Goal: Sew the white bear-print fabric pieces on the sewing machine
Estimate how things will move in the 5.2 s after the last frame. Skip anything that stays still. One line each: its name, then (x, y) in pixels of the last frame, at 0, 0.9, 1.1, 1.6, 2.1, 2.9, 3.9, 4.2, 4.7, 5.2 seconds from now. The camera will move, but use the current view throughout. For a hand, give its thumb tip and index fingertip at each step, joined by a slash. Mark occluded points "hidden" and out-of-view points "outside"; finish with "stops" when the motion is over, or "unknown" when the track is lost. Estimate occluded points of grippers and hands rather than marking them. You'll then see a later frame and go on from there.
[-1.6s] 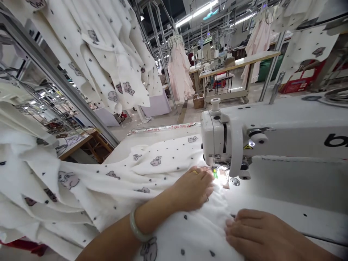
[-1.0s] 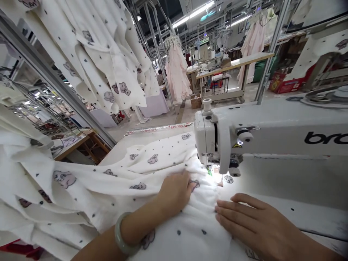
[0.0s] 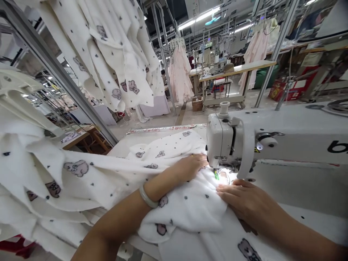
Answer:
large white bear-print fabric piece: (147, 173) (145, 182) (144, 179) (147, 184) (148, 184) (150, 183) (147, 185) (146, 180) (148, 168) (147, 174)
left hand: (196, 166)/(207, 171) (216, 205)/(218, 195) (205, 187)/(206, 192) (228, 194)/(214, 188) (205, 194)/(212, 196) (202, 196)/(220, 192) (209, 205)/(223, 200) (207, 198)/(218, 196) (208, 187)/(217, 186) (193, 191)/(205, 192)
right hand: (228, 194)/(219, 199) (232, 187)/(227, 190) (228, 188)/(223, 195) (234, 206)/(232, 212) (238, 210)/(244, 224) (237, 207)/(240, 217) (236, 198)/(229, 200) (232, 196)/(229, 201) (232, 197)/(227, 197) (236, 231)/(223, 234)

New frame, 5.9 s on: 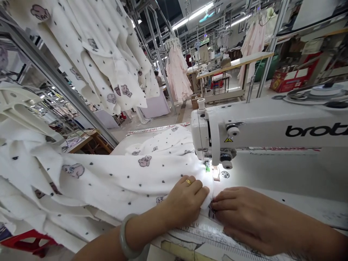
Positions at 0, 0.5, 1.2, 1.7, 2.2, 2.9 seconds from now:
large white bear-print fabric piece: (142, 173) (143, 169) (144, 168) stops
left hand: (197, 198)/(206, 194) (201, 192)/(209, 185) (208, 191)/(206, 193) (207, 190)/(203, 193) (208, 189)/(208, 189) (202, 184)/(207, 178)
right hand: (224, 225)/(220, 232) (220, 212)/(219, 218) (221, 209)/(220, 213) (218, 206)/(224, 212) (218, 201)/(224, 208) (214, 187)/(209, 186)

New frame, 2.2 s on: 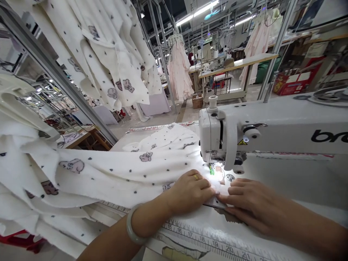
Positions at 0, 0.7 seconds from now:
left hand: (213, 193)/(213, 192) (206, 188)/(212, 181)
right hand: (225, 207)/(231, 215) (221, 191)/(214, 190)

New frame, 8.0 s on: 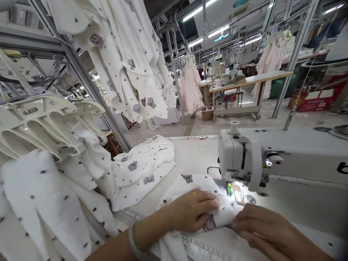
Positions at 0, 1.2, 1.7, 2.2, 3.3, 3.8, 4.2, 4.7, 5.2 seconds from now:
ruffled white bear-print fabric piece: (182, 203) (182, 206) (182, 207) (181, 198) (182, 202) (183, 201) (186, 212) (192, 219) (195, 221)
left hand: (209, 215)/(220, 206) (219, 204)/(229, 197) (217, 200)/(227, 193) (218, 203)/(231, 203) (219, 193)/(228, 194) (224, 197)/(230, 194) (191, 160)/(193, 154) (233, 217)/(220, 210) (223, 208)/(225, 196)
right hand: (243, 233)/(227, 220) (241, 229)/(228, 207) (242, 228)/(228, 199) (244, 225)/(231, 209) (244, 219)/(231, 201) (244, 215)/(237, 210) (243, 213)/(234, 206) (248, 219)/(234, 205) (248, 243)/(254, 250)

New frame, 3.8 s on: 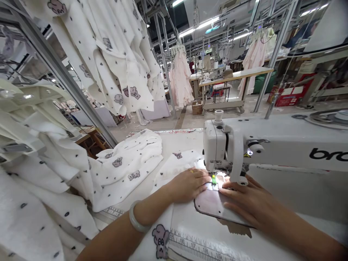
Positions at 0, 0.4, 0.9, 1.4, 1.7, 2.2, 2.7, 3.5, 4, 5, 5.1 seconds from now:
ruffled white bear-print fabric piece: (169, 194) (172, 204) (176, 212) (179, 213) (178, 214) (178, 203) (180, 200) (180, 195) (180, 190) (179, 187) (172, 203)
left hand: (208, 187)/(214, 183) (178, 153)/(180, 146) (215, 205)/(203, 200) (206, 198)/(209, 186) (208, 210)/(217, 201) (206, 197)/(214, 192) (206, 196)/(214, 191) (206, 191)/(214, 190) (205, 186)/(212, 185) (163, 176)/(160, 176) (158, 199)/(154, 204)
right hand: (225, 202)/(220, 198) (225, 200)/(217, 195) (229, 206)/(217, 194) (227, 228)/(233, 234) (229, 219)/(226, 220) (225, 203)/(214, 193) (225, 207)/(215, 198) (225, 203)/(217, 196) (225, 204)/(216, 196) (224, 225)/(208, 208) (222, 247)/(202, 222)

